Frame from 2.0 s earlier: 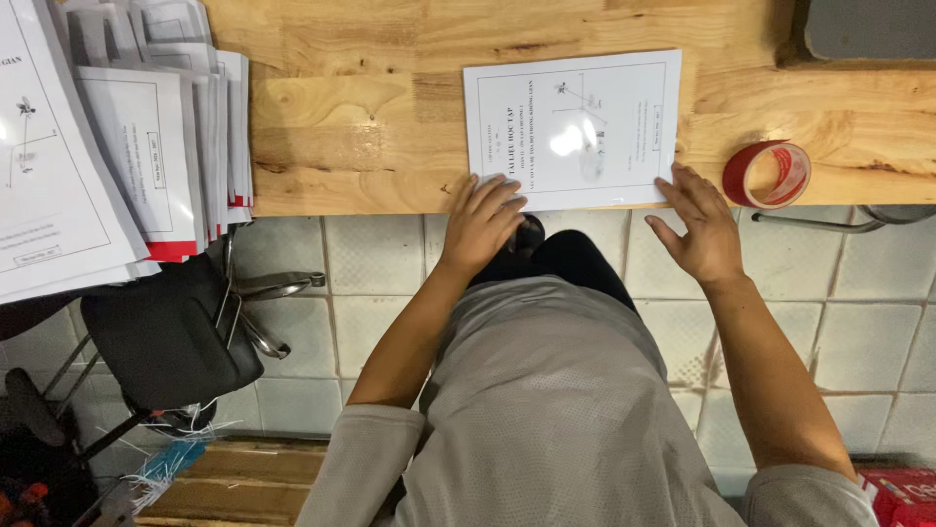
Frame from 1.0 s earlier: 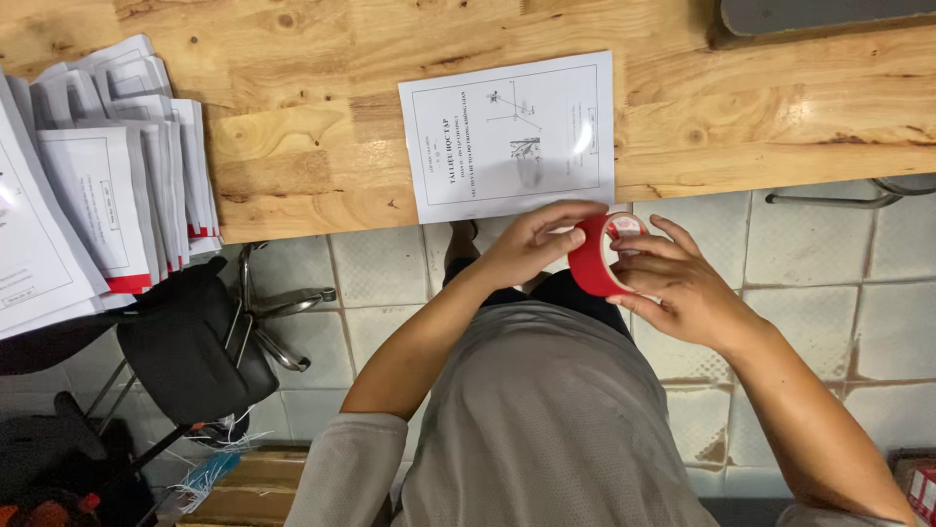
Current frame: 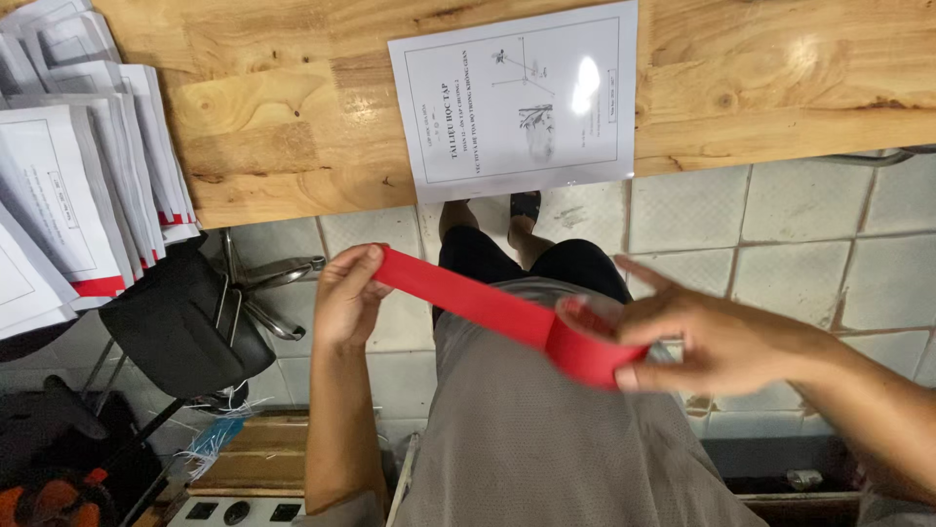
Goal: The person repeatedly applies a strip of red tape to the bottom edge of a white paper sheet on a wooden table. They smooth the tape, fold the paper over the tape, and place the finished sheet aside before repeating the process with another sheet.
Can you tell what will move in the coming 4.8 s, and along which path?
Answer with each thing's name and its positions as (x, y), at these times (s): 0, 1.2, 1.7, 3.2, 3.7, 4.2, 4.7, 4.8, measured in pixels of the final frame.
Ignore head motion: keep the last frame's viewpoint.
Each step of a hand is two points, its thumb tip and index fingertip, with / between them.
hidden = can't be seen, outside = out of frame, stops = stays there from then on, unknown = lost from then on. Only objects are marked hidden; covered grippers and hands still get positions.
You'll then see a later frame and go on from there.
red tape roll: (595, 341) (713, 161) (712, 164) (714, 178) (729, 169) (680, 224) (744, 125) (746, 130)
white printed booklet: (518, 102) (518, 102) (518, 102) (497, 121) (492, 112) (500, 108) (495, 120) (502, 123)
left hand: (383, 255)/(392, 251) (410, 205)/(379, 189) (410, 192)/(400, 180) (565, 186)/(514, 116) (643, 171)/(578, 73) (653, 174)/(578, 74) (591, 232)/(571, 166) (570, 249)/(559, 187)
right hand: (600, 343)/(600, 332) (671, 182)/(702, 163) (671, 179)/(692, 157) (699, 183)/(715, 185) (717, 173)/(729, 181) (692, 213)/(697, 225) (685, 184)/(709, 149) (616, 224)/(614, 170)

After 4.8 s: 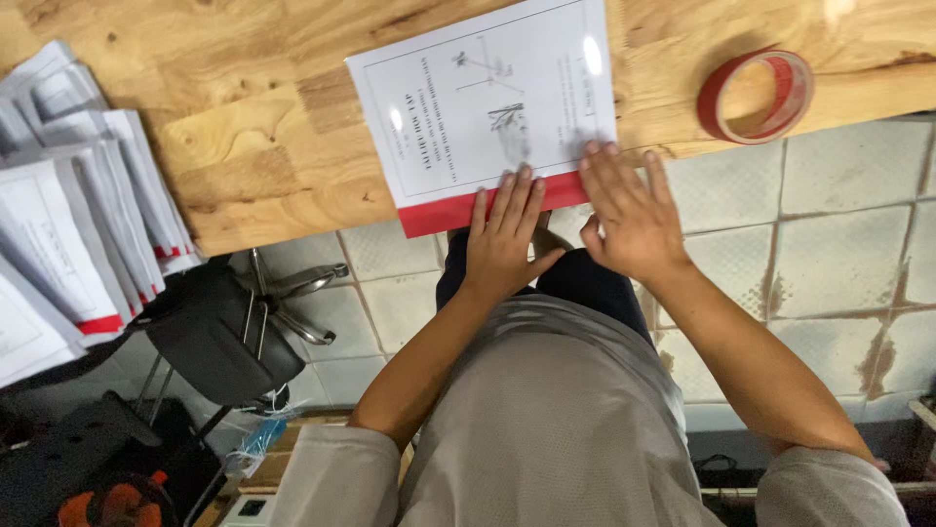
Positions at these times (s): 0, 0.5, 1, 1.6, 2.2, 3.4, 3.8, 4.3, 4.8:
white printed booklet: (486, 111) (481, 113) (472, 117) (460, 96) (464, 102) (449, 97) (458, 96) (466, 94) (470, 97)
left hand: (553, 246)/(532, 183) (449, 251)/(415, 205) (426, 221)/(432, 199) (486, 232)/(461, 194) (450, 193)/(446, 191) (449, 202)/(363, 171) (304, 228)/(249, 223) (454, 186)/(442, 185) (456, 183)/(447, 182)
right hand: (600, 215)/(590, 158) (473, 241)/(456, 191) (572, 214)/(584, 161) (502, 171)/(505, 168) (460, 209)/(478, 176) (479, 185)/(487, 174) (479, 185)/(491, 174) (576, 160)/(586, 154) (592, 143)/(598, 116)

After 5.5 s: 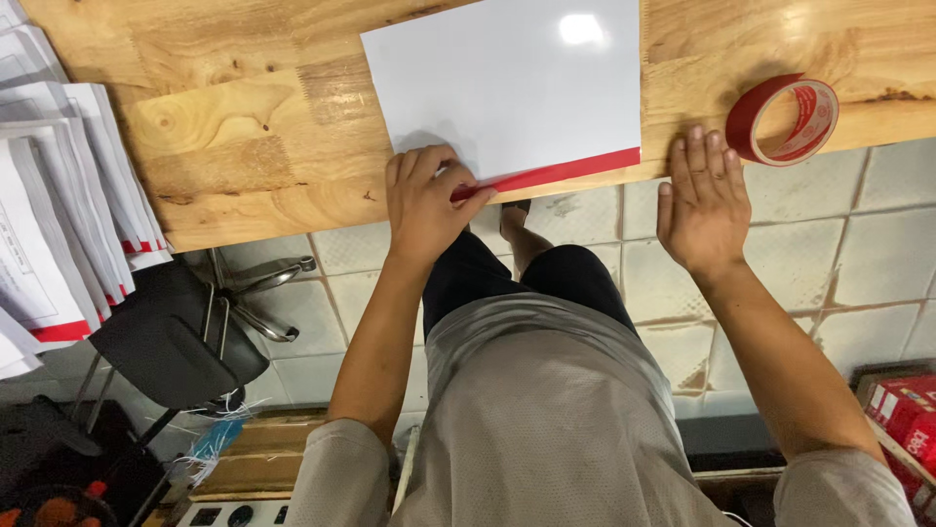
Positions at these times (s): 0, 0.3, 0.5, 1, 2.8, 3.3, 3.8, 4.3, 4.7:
red tape roll: (782, 120) (782, 120) (782, 120) (782, 120) (782, 120) (782, 120) (782, 120) (809, 146) (613, 286)
white printed booklet: (507, 95) (492, 101) (476, 104) (472, 109) outside outside stops
left hand: (487, 196)/(462, 187) (431, 206)/(420, 201) (421, 206)/(410, 203) (394, 203)/(338, 184) outside (452, 221)/(437, 175) (477, 235)/(469, 221) (498, 242)/(487, 222) (585, 274)/(597, 239)
right hand: (657, 184)/(670, 138) (495, 195)/(487, 162) (450, 203)/(461, 183) (445, 185)/(439, 169) unknown

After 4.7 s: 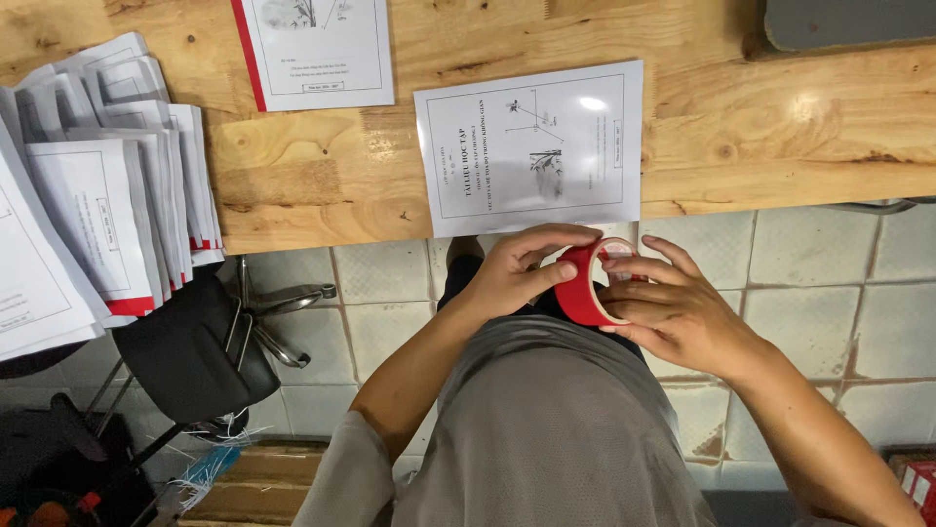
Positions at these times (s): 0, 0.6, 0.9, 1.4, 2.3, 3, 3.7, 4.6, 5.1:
red tape roll: (597, 281) (565, 288) (580, 324) (721, 258) (734, 207) (737, 211) (735, 213) (734, 207) (751, 204)
white printed booklet: (531, 149) (531, 149) (531, 149) (531, 149) (531, 149) (531, 149) (531, 149) (513, 145) (508, 140)
left hand: (569, 263)/(581, 235) (424, 265)/(424, 263) (372, 241)/(375, 240) (341, 241)/(343, 242) (424, 225)/(412, 212) (421, 218)/(418, 210) (425, 215)/(427, 209) (653, 207)/(592, 119) (662, 205)/(589, 118)
right hand: (614, 338)/(617, 314) (555, 314)/(560, 310) (572, 325)/(587, 321) (685, 274)/(705, 254) (691, 220)/(708, 196) (697, 226)/(716, 206) (699, 219)/(715, 207) (724, 207)/(744, 210) (737, 204)/(753, 208)

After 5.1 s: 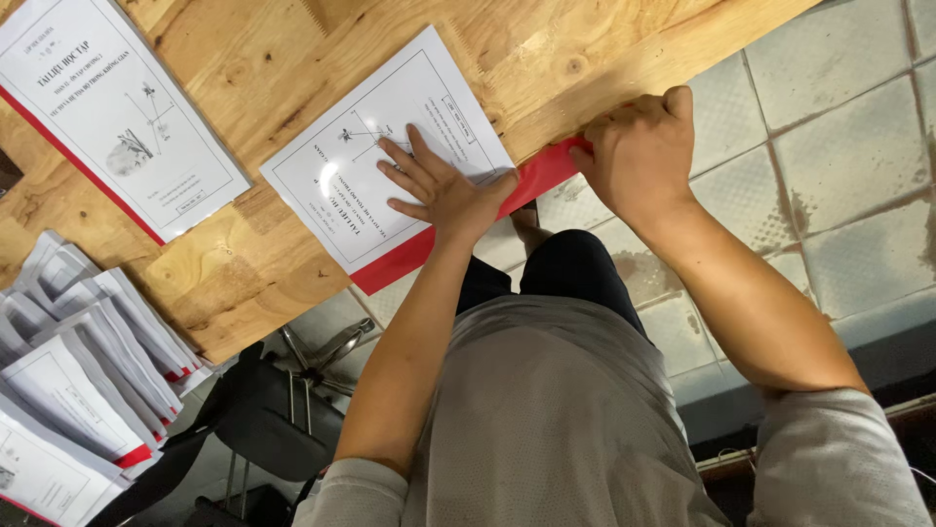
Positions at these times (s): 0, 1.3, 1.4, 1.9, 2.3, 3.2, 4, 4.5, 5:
red tape roll: (611, 132) (603, 93) stops
white printed booklet: (390, 158) (404, 174) (399, 166) (394, 190) (392, 162) (387, 167) (382, 172) (386, 163) (376, 168)
left hand: (520, 175)/(403, 130) (399, 314)/(350, 286) (410, 303)/(374, 272) (353, 310)/(356, 294) (399, 348)/(342, 335) (361, 267)/(362, 267) (370, 270)/(360, 264) (354, 283)/(256, 313) (367, 285)/(335, 270)
right hand: (574, 152)/(592, 148) (426, 285)/(395, 254) (407, 294)/(371, 266) (444, 282)/(423, 239) (386, 242)/(390, 247) (382, 274)/(380, 243) (381, 274)/(376, 254) (375, 265)/(381, 251) (392, 266)/(369, 238)

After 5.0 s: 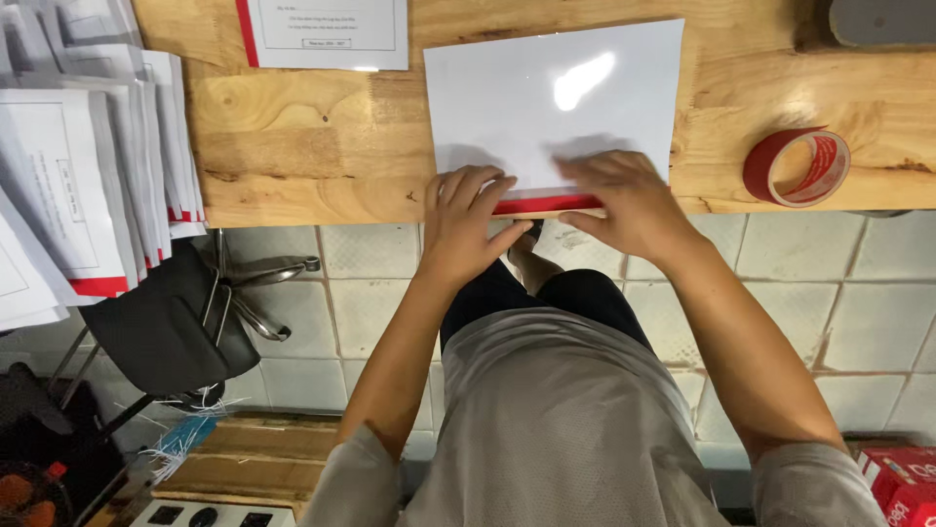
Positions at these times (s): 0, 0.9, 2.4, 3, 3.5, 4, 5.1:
white printed booklet: (554, 122) (572, 113) (521, 134) (543, 122) (593, 141) outside outside
left hand: (522, 225)/(503, 193) (542, 200)/(534, 198) (429, 205)/(399, 173) (442, 201)/(415, 171) (571, 234)/(585, 197) outside (522, 247)/(507, 210)
right hand: (567, 222)/(564, 183) (674, 181)/(680, 163) (484, 210)/(498, 198) (555, 250)/(553, 200) outside unknown

